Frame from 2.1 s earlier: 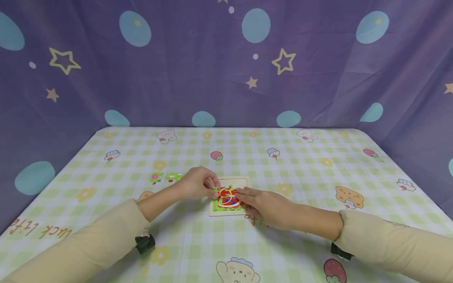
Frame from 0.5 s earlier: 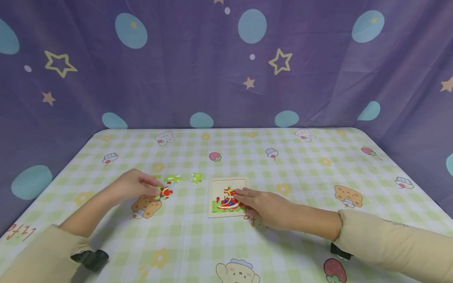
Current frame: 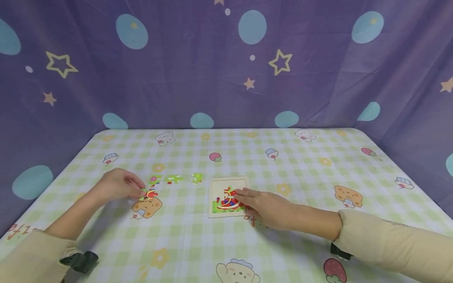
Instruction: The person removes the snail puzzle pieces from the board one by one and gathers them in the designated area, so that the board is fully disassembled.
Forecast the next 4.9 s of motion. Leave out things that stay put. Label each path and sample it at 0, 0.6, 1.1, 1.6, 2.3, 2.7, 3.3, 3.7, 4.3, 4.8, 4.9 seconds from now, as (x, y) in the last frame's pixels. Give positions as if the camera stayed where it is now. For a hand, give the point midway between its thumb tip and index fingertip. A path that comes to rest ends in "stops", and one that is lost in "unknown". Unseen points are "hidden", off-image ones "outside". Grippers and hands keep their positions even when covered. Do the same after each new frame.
red, yellow and blue shell puzzle piece: (229, 195) (229, 195) (229, 195) (229, 195) (230, 195) (230, 194) (231, 193) (231, 191) (218, 190) (199, 193) (194, 194)
left hand: (139, 192) (143, 190) (172, 181) (210, 184) (224, 195) (224, 196) (223, 192) (224, 189) (210, 184) (192, 188) (187, 189)

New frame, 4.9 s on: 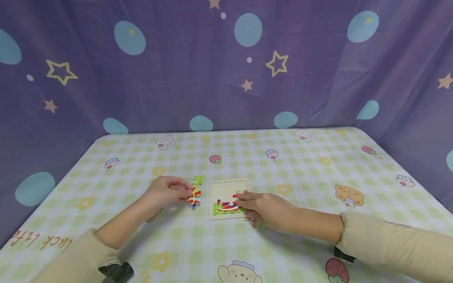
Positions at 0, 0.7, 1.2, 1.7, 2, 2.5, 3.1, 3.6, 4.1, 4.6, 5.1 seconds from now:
red, yellow and blue shell puzzle piece: (194, 197) (171, 199) stops
left hand: (188, 192) (165, 196) (164, 194) (164, 194) (164, 194) (165, 191) (207, 190) (231, 195) (234, 197) (234, 193) (233, 191)

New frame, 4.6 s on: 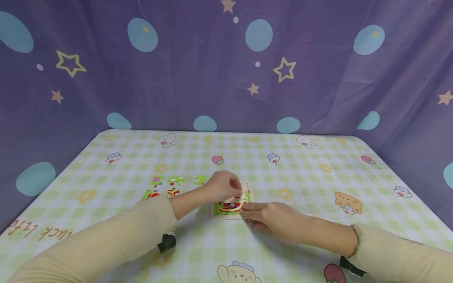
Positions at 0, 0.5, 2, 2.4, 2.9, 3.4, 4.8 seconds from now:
pale green and cream puzzle piece with red tab: (243, 196) (243, 193) (194, 195) hidden hidden hidden hidden
left hand: (236, 193) (236, 192) (187, 191) (197, 190) (215, 205) (216, 207) (214, 203)
right hand: (242, 220) (241, 220) (241, 221) (240, 221) (241, 222) (235, 210) (227, 205)

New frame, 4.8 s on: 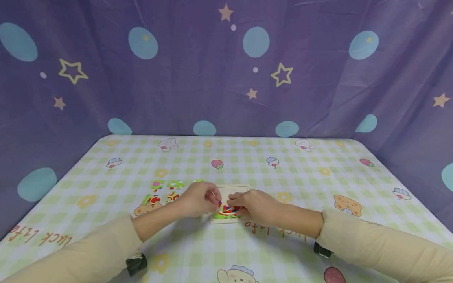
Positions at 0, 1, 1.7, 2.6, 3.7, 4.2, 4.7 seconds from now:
green corner puzzle piece with red curve and purple tab: (220, 210) (185, 201) (149, 215) stops
left hand: (213, 207) (178, 194) (144, 208) (166, 203) (222, 210) stops
right hand: (227, 208) (227, 208) (227, 208) (228, 208) (236, 208) stops

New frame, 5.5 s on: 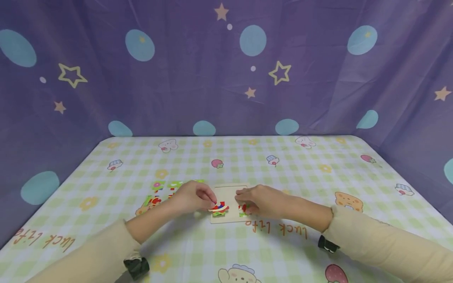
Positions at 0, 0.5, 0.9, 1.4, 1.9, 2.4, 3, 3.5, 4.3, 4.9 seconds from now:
red, white and blue striped puzzle piece with green edge: (219, 209) (191, 208) (171, 216) (170, 215) (170, 215) (170, 215) (170, 215) (170, 215) (170, 215) hidden
green corner puzzle piece with red tip: (243, 211) (243, 211) (243, 211) (243, 211) (243, 211) (243, 211) (243, 211) (244, 211) (244, 209) (234, 208)
left hand: (209, 204) (183, 205) (164, 213) (166, 205) (196, 202) (218, 203) (232, 209) (234, 210) (236, 207) (225, 204)

